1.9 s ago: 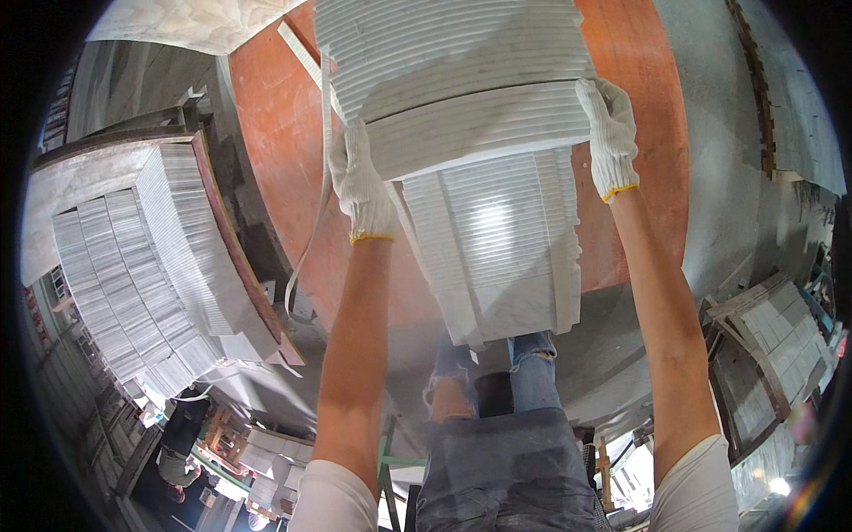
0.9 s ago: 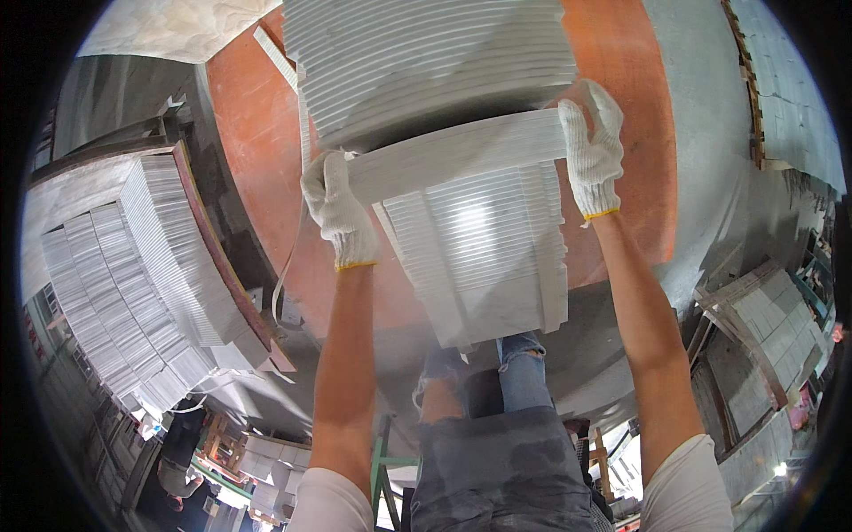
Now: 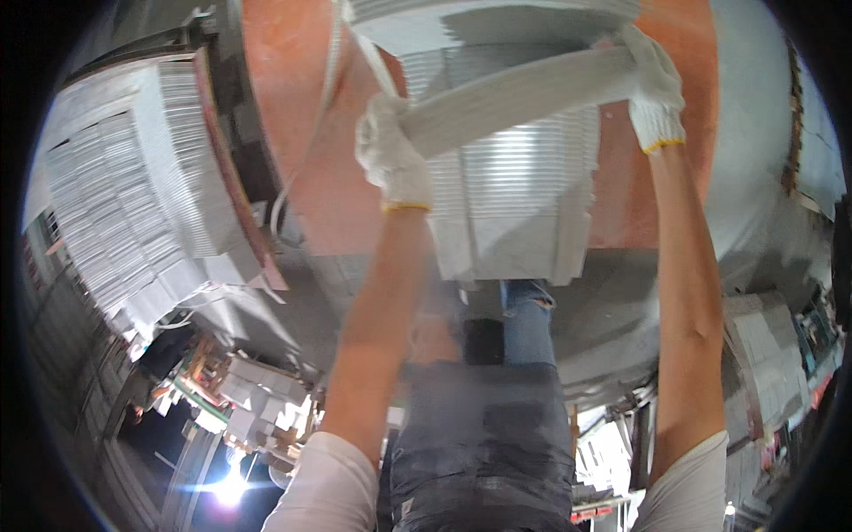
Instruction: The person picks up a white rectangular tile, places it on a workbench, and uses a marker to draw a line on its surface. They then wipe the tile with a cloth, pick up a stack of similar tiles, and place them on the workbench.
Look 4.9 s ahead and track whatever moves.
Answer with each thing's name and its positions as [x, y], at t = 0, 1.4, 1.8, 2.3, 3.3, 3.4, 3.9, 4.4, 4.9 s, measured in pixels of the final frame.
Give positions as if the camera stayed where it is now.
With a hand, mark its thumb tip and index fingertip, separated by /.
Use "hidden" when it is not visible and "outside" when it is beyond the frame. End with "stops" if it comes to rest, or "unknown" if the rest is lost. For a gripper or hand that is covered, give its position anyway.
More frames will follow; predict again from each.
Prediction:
stack of white marble tiles: [516, 96] [515, 111] [515, 116] [515, 120] [478, 336] [468, 369] [438, 496] [345, 483] [293, 459]
left hand: [383, 96]/[400, 101] [396, 132]/[383, 113] [424, 146]/[404, 97] [432, 140]/[414, 95] [422, 373]/[405, 340] [414, 405]/[391, 377] outside/[372, 499] [320, 513]/[323, 490] [305, 482]/[308, 469]
right hand: [627, 34]/[621, 31] [628, 94]/[618, 91] [648, 70]/[613, 86] [640, 78]/[612, 76] [583, 275]/[566, 267] [571, 303]/[552, 298] [564, 450]/[527, 399] [356, 468]/[357, 428] [231, 425]/[244, 406]

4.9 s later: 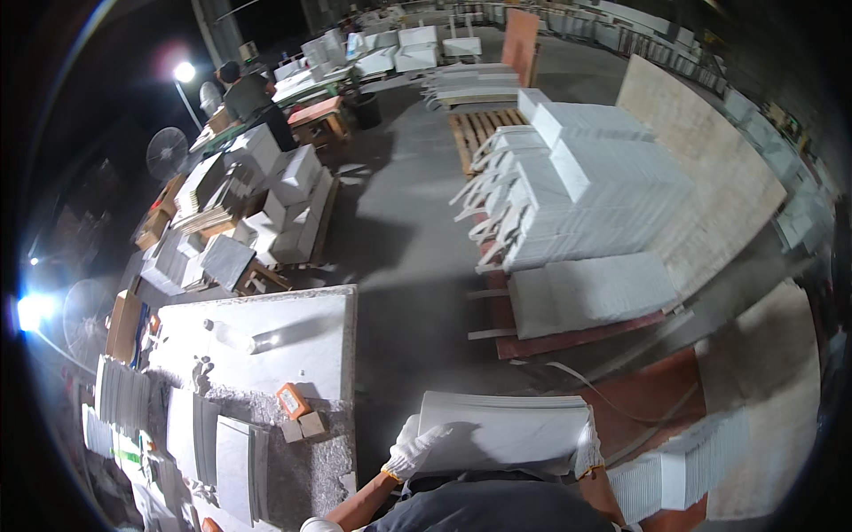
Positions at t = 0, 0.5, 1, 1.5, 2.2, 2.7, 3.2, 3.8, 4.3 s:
stack of white marble tiles: [501, 430] [461, 312] [402, 249] [337, 238] [325, 246] [289, 307] [313, 342] [305, 329] [293, 324]
left hand: [444, 430]/[437, 422] [410, 326]/[406, 332] [361, 274]/[352, 284] [317, 260]/[313, 265] [288, 256]/[288, 262] [266, 293]/[269, 299] [323, 411]/[326, 406] [334, 389]/[312, 405] [279, 391]/[282, 396]
right hand: [592, 400]/[572, 397] [535, 265]/[519, 276] [455, 202]/[448, 219] [343, 183]/[359, 203] [318, 225]/[329, 233] [295, 298]/[285, 297] [295, 300]/[284, 306] [294, 294]/[274, 297] [293, 294]/[270, 296]

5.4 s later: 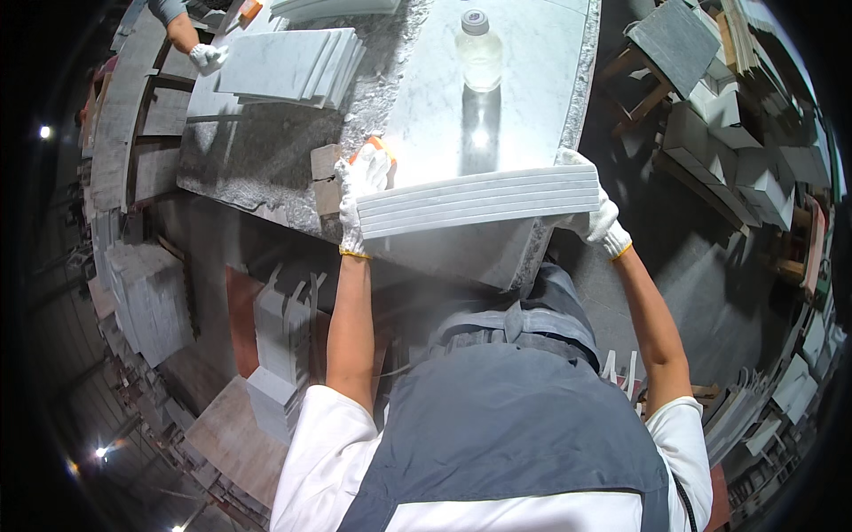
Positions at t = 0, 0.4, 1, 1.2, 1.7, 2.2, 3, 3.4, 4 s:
stack of white marble tiles: [479, 203] [479, 203] [475, 203] [474, 203] [470, 201] [479, 201] [639, 259] [669, 220] [678, 114]
left hand: [338, 167]/[367, 149] [352, 169]/[372, 152] [387, 244]/[351, 183] [387, 245]/[370, 198] [403, 194]/[401, 179] [450, 205]/[439, 185] [574, 260]/[540, 234] [674, 210]/[645, 178] [662, 77]/[638, 72]
right hand: [549, 206]/[560, 159] [552, 198]/[561, 160] [543, 214]/[553, 161] [540, 221]/[551, 161] [538, 195]/[542, 165] [540, 202]/[540, 163] [698, 262]/[679, 244] [693, 227]/[676, 218] [709, 132]/[697, 132]

